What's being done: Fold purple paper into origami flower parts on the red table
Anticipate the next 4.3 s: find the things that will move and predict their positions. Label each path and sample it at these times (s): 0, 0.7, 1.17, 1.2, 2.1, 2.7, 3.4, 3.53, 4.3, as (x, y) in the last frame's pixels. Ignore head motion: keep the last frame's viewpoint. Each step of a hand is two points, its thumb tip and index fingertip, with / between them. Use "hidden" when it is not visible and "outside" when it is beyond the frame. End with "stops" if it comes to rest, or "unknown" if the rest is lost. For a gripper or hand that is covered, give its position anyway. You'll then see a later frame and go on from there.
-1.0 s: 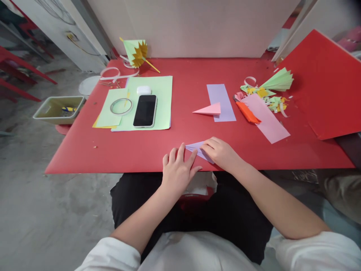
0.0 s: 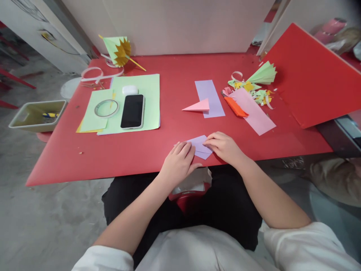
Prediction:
left hand: (201, 165)/(194, 148) (206, 172)/(199, 146) (206, 173)/(199, 146) stops

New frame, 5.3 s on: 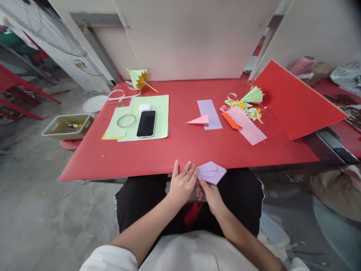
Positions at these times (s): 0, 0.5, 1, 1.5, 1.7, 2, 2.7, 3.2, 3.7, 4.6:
folded purple origami paper: (210, 172) (206, 122) (187, 122) (183, 121) (188, 123) (188, 123) (184, 123) (182, 121) (186, 123) (183, 125)
left hand: (195, 177)/(201, 169) (200, 135)/(206, 131) (188, 128)/(189, 124) (184, 127)/(183, 122) (191, 131)/(180, 114) (190, 131)/(177, 115) (181, 126)/(180, 117) (180, 125)/(174, 123) (185, 127)/(180, 124) (187, 129)/(187, 131)
right hand: (197, 178)/(194, 186) (209, 128)/(209, 137) (190, 137)/(189, 139) (186, 143)/(183, 138) (191, 135)/(187, 139) (189, 136)/(188, 138) (193, 133)/(193, 136) (200, 128)/(197, 125) (203, 128)/(201, 128) (195, 135)/(196, 125)

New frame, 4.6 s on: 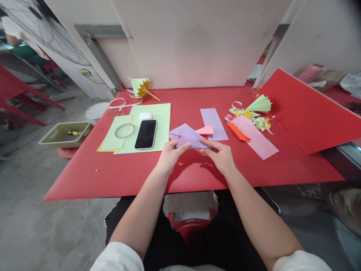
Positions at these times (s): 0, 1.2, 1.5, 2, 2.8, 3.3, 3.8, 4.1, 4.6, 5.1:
folded purple origami paper: (187, 138) (188, 138) (189, 138) (188, 140) (188, 147) (189, 147) (191, 151) stops
left hand: (191, 143)/(190, 145) (191, 143)/(191, 144) (196, 148)/(195, 143) (191, 145)/(188, 141) (192, 153)/(192, 144) (189, 148)/(189, 147) (192, 155)/(191, 134) (191, 157)/(192, 135) (193, 154)/(193, 146) (193, 153)/(192, 146)
right hand: (200, 149)/(201, 139) (199, 149)/(198, 139) (201, 148)/(200, 138) (202, 147)/(201, 137) (200, 150)/(198, 144) (200, 149)/(199, 145) (200, 150)/(201, 139) (200, 151)/(202, 132) (204, 146)/(209, 127) (207, 143)/(211, 126)

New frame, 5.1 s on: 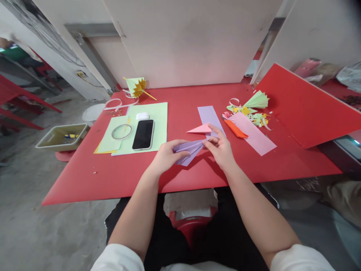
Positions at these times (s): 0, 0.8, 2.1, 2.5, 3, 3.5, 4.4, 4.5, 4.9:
folded purple origami paper: (188, 151) (188, 151) (186, 137) (184, 138) (187, 136) (182, 135) (183, 137) (184, 138) (186, 140)
left hand: (190, 152)/(190, 145) (190, 152)/(189, 145) (188, 141)/(178, 128) (188, 141)/(175, 128) (196, 148)/(199, 142) (190, 143)/(191, 138) (185, 141)/(186, 137) (186, 142)/(187, 138) (189, 144)/(188, 137)
right hand: (204, 141)/(208, 124) (210, 137)/(215, 121) (197, 144)/(196, 145) (193, 147)/(193, 149) (196, 146)/(196, 148) (192, 151)/(193, 151) (189, 155)/(188, 156) (190, 153)/(189, 155) (190, 152)/(198, 159)

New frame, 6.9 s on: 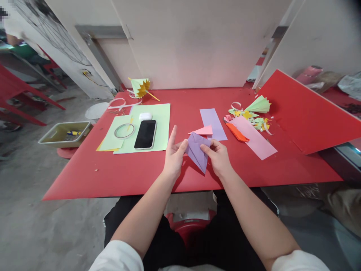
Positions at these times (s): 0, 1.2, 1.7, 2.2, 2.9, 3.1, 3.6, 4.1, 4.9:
folded purple origami paper: (197, 150) (202, 143) (209, 136) (200, 140) (187, 155) (186, 158) stops
left hand: (188, 140)/(176, 126) (204, 155)/(183, 132) (207, 158)/(191, 134) (195, 146)/(185, 128) (183, 145)/(177, 128) (202, 178)/(202, 162) (201, 183)/(199, 163) (201, 180)/(199, 161) (200, 187)/(196, 159)
right hand: (201, 145)/(205, 149) (207, 140)/(207, 141) (214, 137)/(212, 137) (197, 152)/(195, 147) (196, 161)/(202, 165) (197, 163)/(202, 167) (205, 166)/(196, 161) (215, 166)/(208, 161) (201, 170)/(195, 159)

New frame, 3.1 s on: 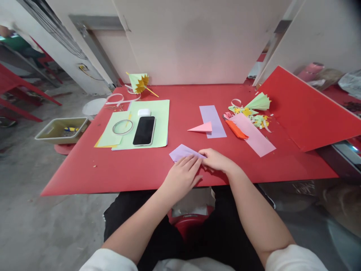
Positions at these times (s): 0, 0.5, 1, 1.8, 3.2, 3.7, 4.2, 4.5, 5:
folded purple origami paper: (185, 154) (183, 154) (184, 154) (182, 154) (183, 155) (183, 167) (176, 183) (169, 166) (162, 116)
left hand: (201, 175)/(202, 159) (200, 179)/(198, 159) (200, 176)/(198, 158) (199, 183)/(195, 155) (179, 178)/(176, 155) (191, 200)/(196, 201) (184, 188)/(185, 184) (181, 172)/(182, 167) (178, 125)/(185, 128)
right hand: (196, 159)/(201, 163) (204, 163)/(195, 158) (214, 163)/(207, 157) (200, 167)/(194, 156) (194, 157)/(195, 158) (193, 167)/(191, 162) (191, 180)/(186, 179) (190, 171)/(183, 161) (190, 131)/(182, 115)

